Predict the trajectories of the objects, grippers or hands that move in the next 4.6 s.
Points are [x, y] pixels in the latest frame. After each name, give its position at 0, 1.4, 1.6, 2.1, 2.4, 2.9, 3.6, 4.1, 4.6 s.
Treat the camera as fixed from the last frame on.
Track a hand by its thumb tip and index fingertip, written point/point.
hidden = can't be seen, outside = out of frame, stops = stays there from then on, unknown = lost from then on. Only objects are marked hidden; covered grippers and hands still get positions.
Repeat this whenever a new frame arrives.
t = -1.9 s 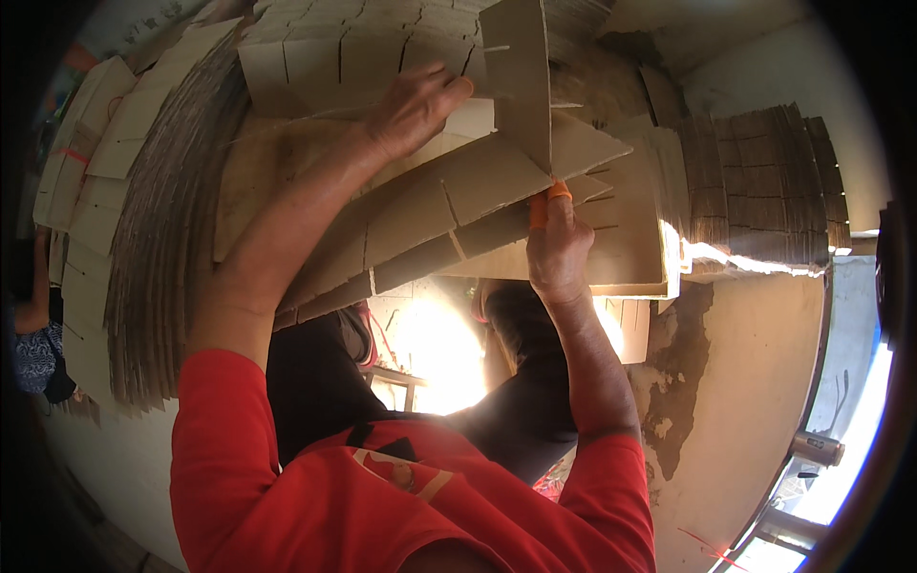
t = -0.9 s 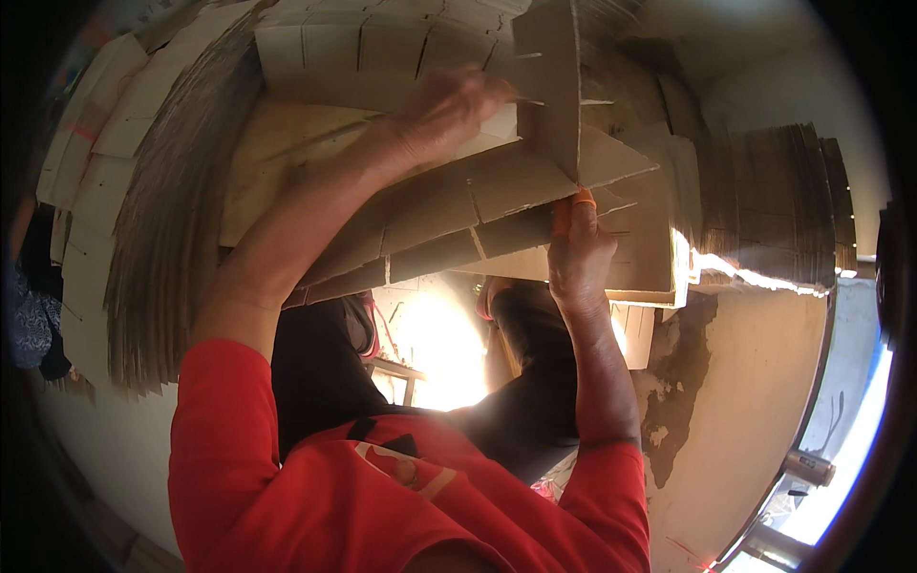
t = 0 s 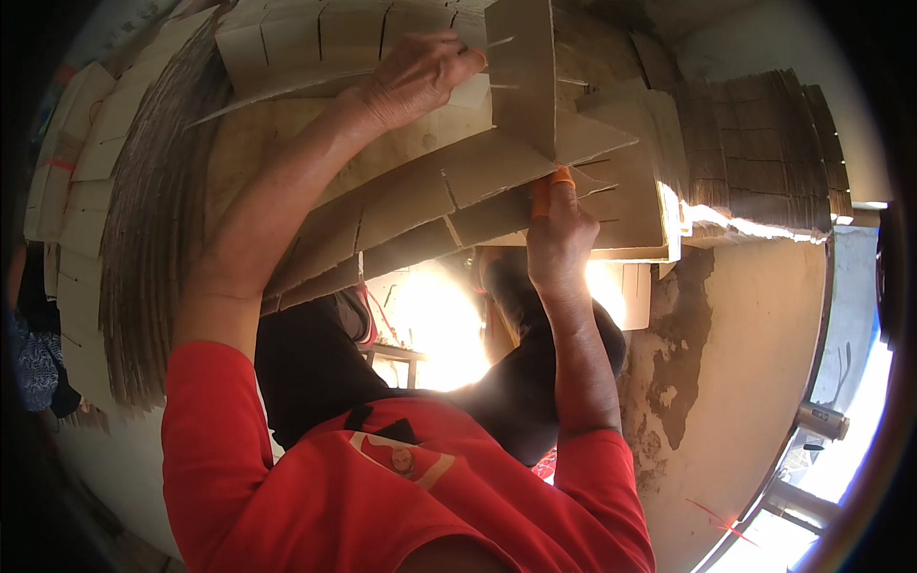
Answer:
slotted cardboard divider grid: [449, 201] [445, 199] [446, 194] [437, 186] [428, 190] [424, 189] [428, 190] [423, 168] [410, 160]
long slotted cardboard strip: [365, 77] [374, 92] [376, 106] [417, 133] [412, 138] [409, 142] [416, 145] [416, 140] [410, 133]
long slotted cardboard strip: hidden hidden hidden [351, 55] [345, 54] [358, 63] [368, 86] [384, 99] [392, 87]
left hand: [452, 70]/[468, 68] [457, 87]/[466, 88] [473, 102]/[477, 96] [408, 33]/[412, 4] [402, 25]/[422, 12] [415, 38]/[418, 34] [425, 66]/[432, 63] [428, 87]/[427, 66] [319, 140]/[319, 128]
right hand: [540, 183]/[548, 162] [536, 180]/[540, 160] [525, 181]/[526, 169] [532, 183]/[534, 156] [519, 181]/[523, 156] [527, 191]/[526, 153] [526, 187]/[526, 181] [538, 178]/[535, 177] [629, 181]/[653, 164]

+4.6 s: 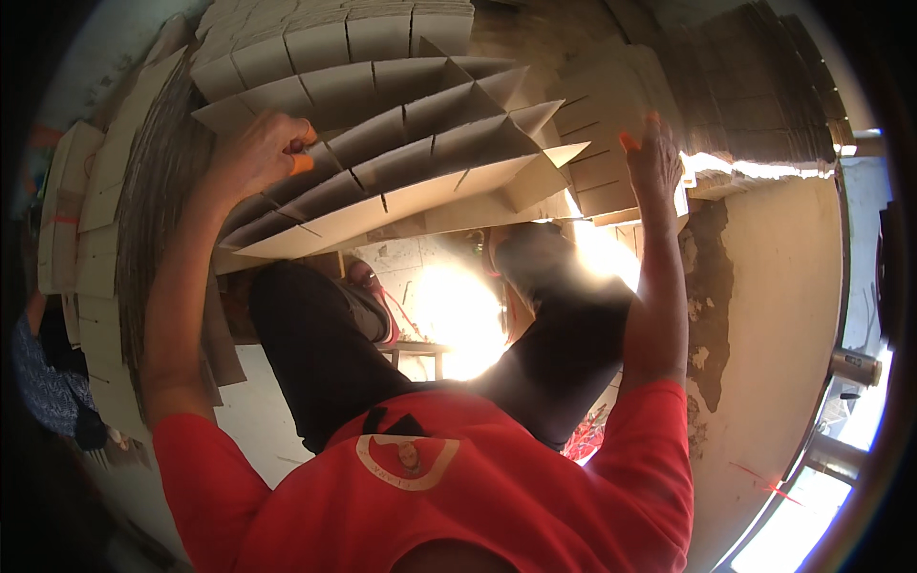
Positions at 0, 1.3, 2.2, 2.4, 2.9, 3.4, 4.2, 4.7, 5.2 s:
slotted cardboard divider grid: [394, 155] [368, 141] [357, 145] [356, 144] [359, 144] [368, 145] [385, 143] [348, 151] [318, 153]
long slotted cardboard strip: [390, 129] [349, 118] [345, 111] [345, 113] [346, 116] [359, 115] [368, 111] [333, 122] [301, 129]
long slotted cardboard strip: [365, 89] [331, 85] [325, 81] [325, 82] [328, 82] [339, 83] [348, 84] [315, 91] [287, 97]
short slotted cardboard sheet: [609, 129] [541, 82] [456, 99] [454, 95] [425, 107] [416, 134] [426, 134] [416, 126] [418, 125]
short slotted cardboard sheet: hidden hidden hidden hidden hidden [585, 115] [616, 129] [524, 66] [358, 126]
left hand: [303, 152]/[301, 141] [342, 200]/[331, 191] [339, 154]/[332, 145] [346, 152]/[335, 150] [354, 151]/[341, 147] [357, 146]/[342, 144] [385, 160]/[380, 127] [338, 207]/[333, 184] [338, 200]/[338, 187]
right hand: [622, 141]/[644, 119] [628, 88]/[638, 41] [542, 96]/[541, 34] [530, 91]/[535, 28] [496, 112]/[483, 59] [456, 151]/[436, 115] [649, 151]/[668, 138] [604, 97]/[629, 39] [461, 131]/[462, 47]

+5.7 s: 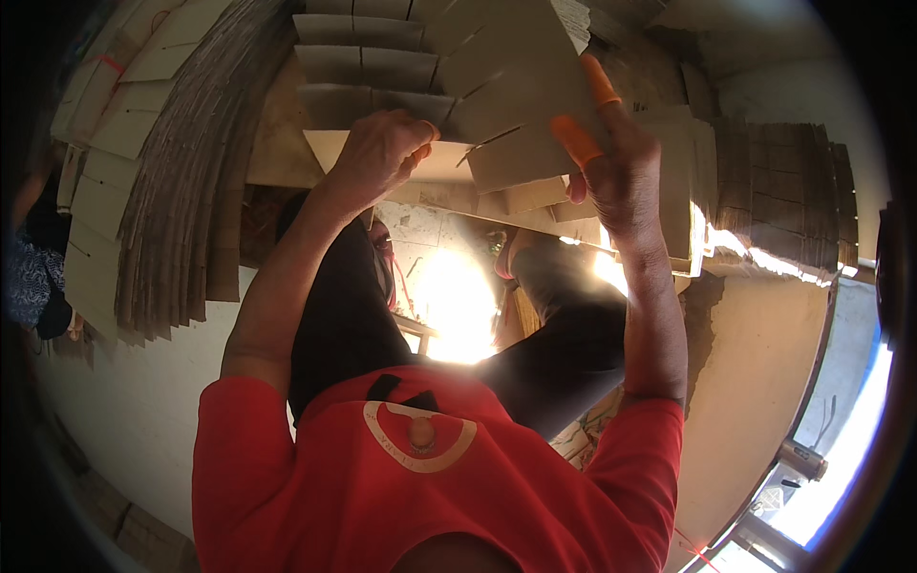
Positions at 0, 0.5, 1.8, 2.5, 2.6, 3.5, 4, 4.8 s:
slotted cardboard divider grid: [418, 97] [442, 104] [480, 116] [446, 109] [440, 105] [369, 92] [360, 90] [455, 95]
long slotted cardboard strip: [411, 69] [421, 65] [480, 86] [436, 76] hidden hidden hidden hidden
long slotted cardboard strip: [404, 33] [411, 30] [478, 53] [425, 42] hidden hidden hidden hidden
short slotted cardboard sheet: [516, 89] [470, 86] [479, 112] [460, 110] [461, 112] hidden hidden hidden
short slotted cardboard sheet: hidden [655, 185] [665, 182] [657, 82] [564, 68] [417, 66] [382, 77] [360, 82]
left hand: [422, 149]/[428, 138] [428, 144]/[433, 132] [388, 143]/[398, 108] [357, 149]/[360, 125] [360, 146]/[364, 129] [368, 144]/[372, 132] [369, 143]/[375, 129] [375, 137]/[381, 121]
right hand: [560, 130]/[582, 69] [506, 132]/[500, 91] [679, 213]/[696, 218] [702, 110]/[732, 94] [627, 87]/[662, 43] [490, 59]/outside [456, 64]/[439, 11] [392, 155]/[410, 121]

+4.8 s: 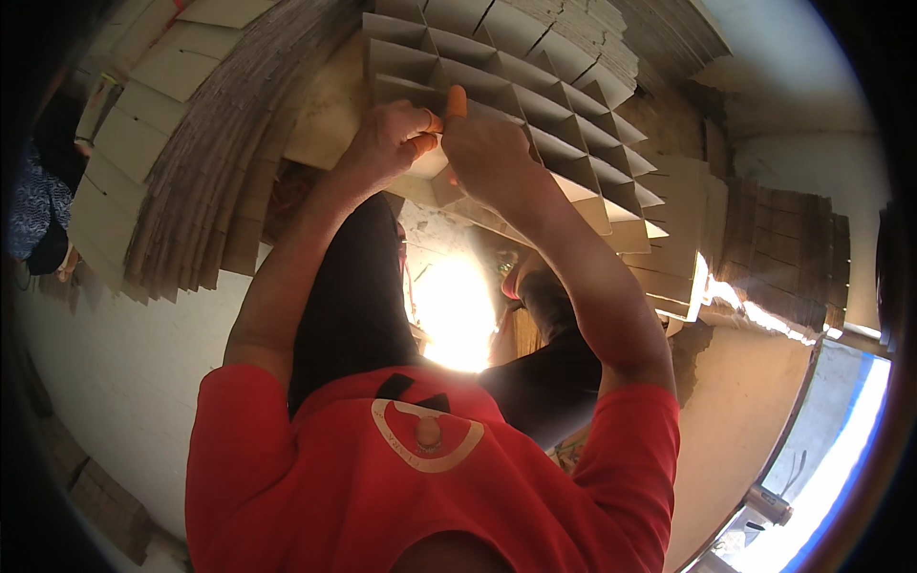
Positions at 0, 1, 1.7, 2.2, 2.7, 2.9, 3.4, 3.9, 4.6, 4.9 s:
short slotted cardboard sheet: [671, 229] [671, 229] [671, 229] [681, 232] [769, 146] [681, 113] [690, 104] [690, 107] [694, 119] [692, 127]
long slotted cardboard strip: hidden hidden hidden hidden [526, 42] [526, 42] [526, 42] [525, 51] [524, 83] [525, 90]
left hand: [430, 141]/[438, 127] [461, 90]/[476, 75] [171, 104]/[178, 74] [212, 79]/[204, 54] [546, 60]/[542, 42] [608, 81]/[605, 79] [569, 51]/[576, 34] [550, 57]/[562, 52] [557, 106]/[571, 112] [560, 116]/[569, 121]
right hand: [442, 161]/[464, 132] [578, 179]/[593, 171] [672, 264]/[703, 257] [687, 262]/[700, 263] [701, 207]/[692, 207] [652, 198]/[646, 195] [672, 168]/[698, 157] [670, 162]/[705, 150] [671, 170]/[707, 154] [667, 173]/[705, 155]

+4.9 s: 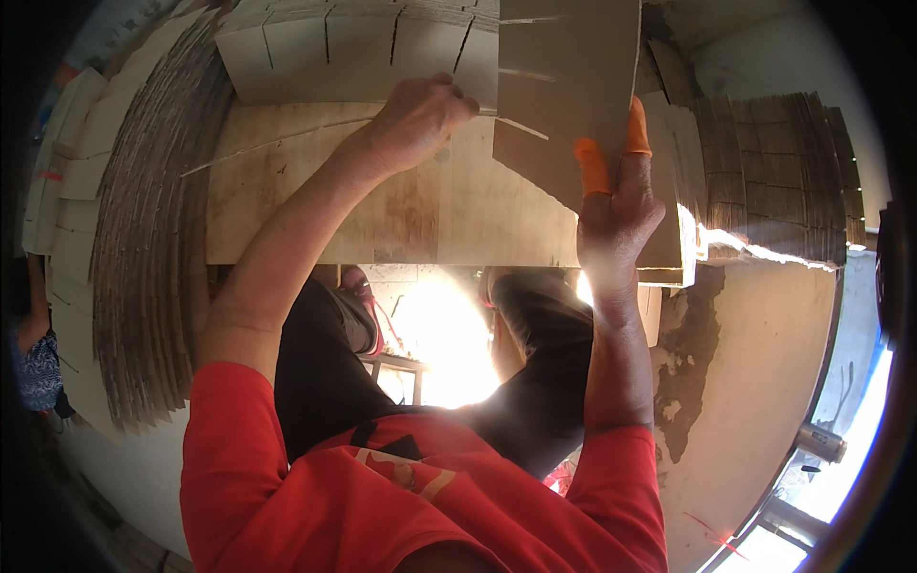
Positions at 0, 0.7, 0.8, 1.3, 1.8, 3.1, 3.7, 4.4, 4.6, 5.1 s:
short slotted cardboard sheet: [566, 83] [538, 75] [554, 79] [543, 58] [547, 60] [540, 79] [530, 59] [537, 57] [532, 59] [528, 70]
long slotted cardboard strip: [365, 120] [419, 187] [437, 193] [428, 186] [428, 193] [440, 228] [438, 233] [443, 242] [439, 247] [433, 247]
long slotted cardboard strip: [365, 62] [365, 62] [365, 62] [359, 59] [368, 85] [408, 145] [430, 185] [430, 187] [426, 191] [427, 197]
left hand: [449, 115]/[460, 116] [501, 192]/[509, 177] [494, 163]/[487, 124] [409, 30]/[420, 13] [432, 61]/[450, 55] [486, 145]/[502, 141] [418, 33]/[425, 11] [408, 30]/[421, 20] [411, 37]/[423, 30] [439, 70]/[454, 66]
right hand: [591, 144]/[637, 100] [552, 151]/[579, 113] [560, 155]/[589, 121] [562, 153]/[592, 114] [566, 158]/[594, 117] [556, 171]/[587, 118] [561, 173]/[575, 133] [570, 174]/[582, 132] [566, 177]/[581, 133] [562, 177]/[579, 133]

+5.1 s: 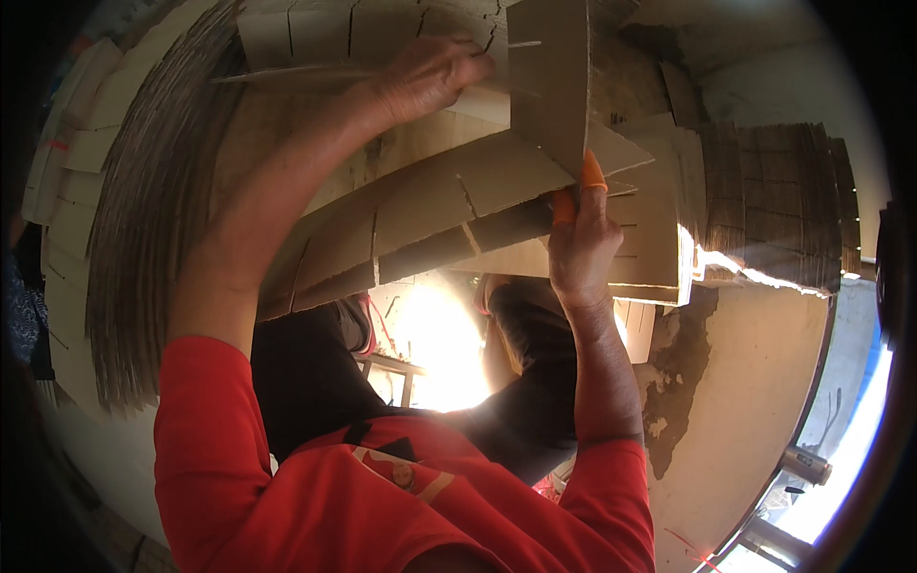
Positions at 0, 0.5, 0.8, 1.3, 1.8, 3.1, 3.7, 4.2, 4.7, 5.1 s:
short slotted cardboard sheet: [550, 83] [557, 94] [555, 93] [546, 76] [541, 72] [532, 156] [544, 170] [546, 176] [564, 201] hidden
long slotted cardboard strip: [447, 246] [452, 242] [450, 243] [453, 245] [448, 249] [446, 254] [447, 226] [443, 224] [448, 243] [432, 237]
long slotted cardboard strip: [441, 198] [447, 196] [447, 196] [447, 211] [442, 216] [445, 225] [449, 192] [444, 183] [439, 204] [426, 197]
long slotted cardboard strip: [380, 74] [405, 104] [434, 137] [442, 152] [434, 161] [449, 188] [453, 160] [446, 150] [440, 180] [409, 169]
long slotted cardboard strip: hidden [380, 53] [380, 53] [371, 54] [368, 58] [413, 103] [425, 117] [423, 106] [413, 131] [385, 125]
short slotted cardboard sheet: hidden hidden hidden hidden hidden [638, 213] [638, 213] [641, 207] [667, 190] [599, 178]
left hand: [457, 75]/[473, 73] [494, 109]/[506, 106] [520, 118]/[501, 79] [433, 31]/[447, 15] [443, 32]/[452, 28] [475, 93]/[485, 83] [366, 144]/[378, 104] [330, 133]/[343, 116] [400, 232]/[398, 187] [409, 229]/[407, 217]
right hand: [570, 189]/[591, 148] [568, 199]/[589, 153] [566, 201]/[592, 155] [565, 203]/[585, 148] [556, 198]/[578, 153] [560, 220]/[566, 184] [628, 186]/[640, 167] [663, 233]/[681, 228] [729, 218]/[730, 218] [667, 212]/[686, 175]

